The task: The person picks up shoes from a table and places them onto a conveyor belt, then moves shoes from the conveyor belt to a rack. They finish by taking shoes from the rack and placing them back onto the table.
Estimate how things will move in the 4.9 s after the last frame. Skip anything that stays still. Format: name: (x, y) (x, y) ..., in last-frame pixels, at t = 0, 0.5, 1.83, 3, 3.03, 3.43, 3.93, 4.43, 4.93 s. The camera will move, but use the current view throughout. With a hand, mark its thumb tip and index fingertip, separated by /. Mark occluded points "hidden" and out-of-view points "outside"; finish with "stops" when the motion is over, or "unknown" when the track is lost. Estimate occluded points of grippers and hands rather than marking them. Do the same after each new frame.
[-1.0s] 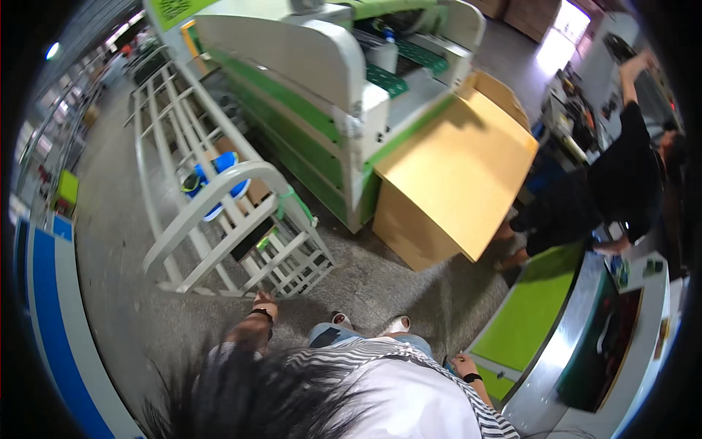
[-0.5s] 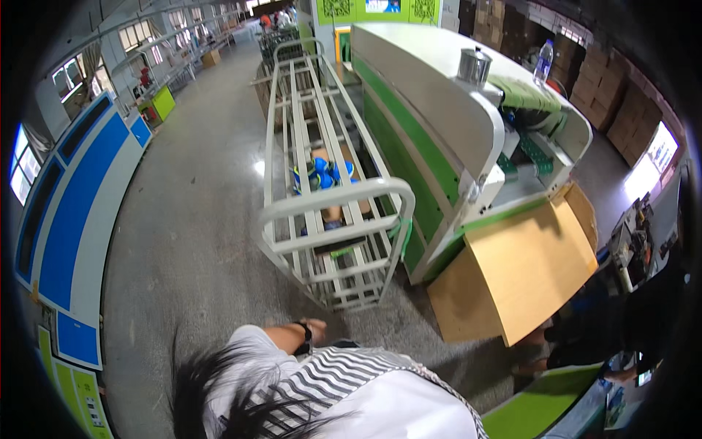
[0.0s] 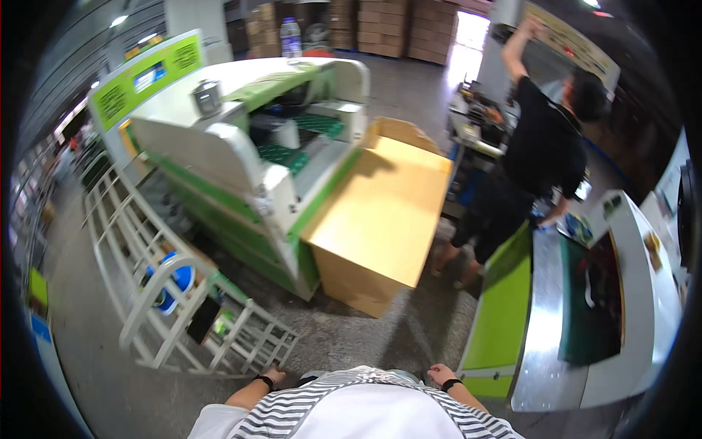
left hand: (283, 376)/(280, 375) (350, 343)/(347, 341) (365, 330)/(361, 324) (362, 338)/(358, 334) (363, 338)/(359, 334) (367, 334)/(363, 330) (373, 339)/(369, 339) (343, 346)/(339, 344) (352, 334)/(348, 329)
right hand: (425, 372)/(429, 368) (450, 410)/(452, 412) (437, 420)/(438, 421) (434, 422)/(434, 423) (434, 422)/(434, 423) (432, 421)/(431, 423) (455, 423)/(455, 422) (444, 410)/(442, 413) (430, 416)/(426, 421)

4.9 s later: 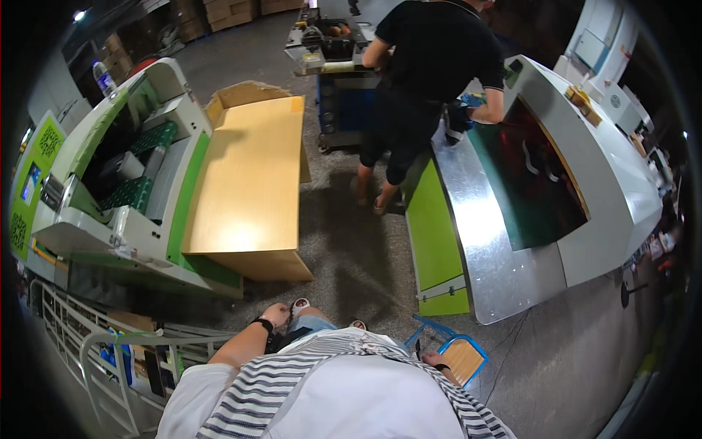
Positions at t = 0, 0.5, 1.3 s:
left hand: (289, 315)/(285, 311) (283, 326)/(280, 323) (255, 300)/(252, 297)

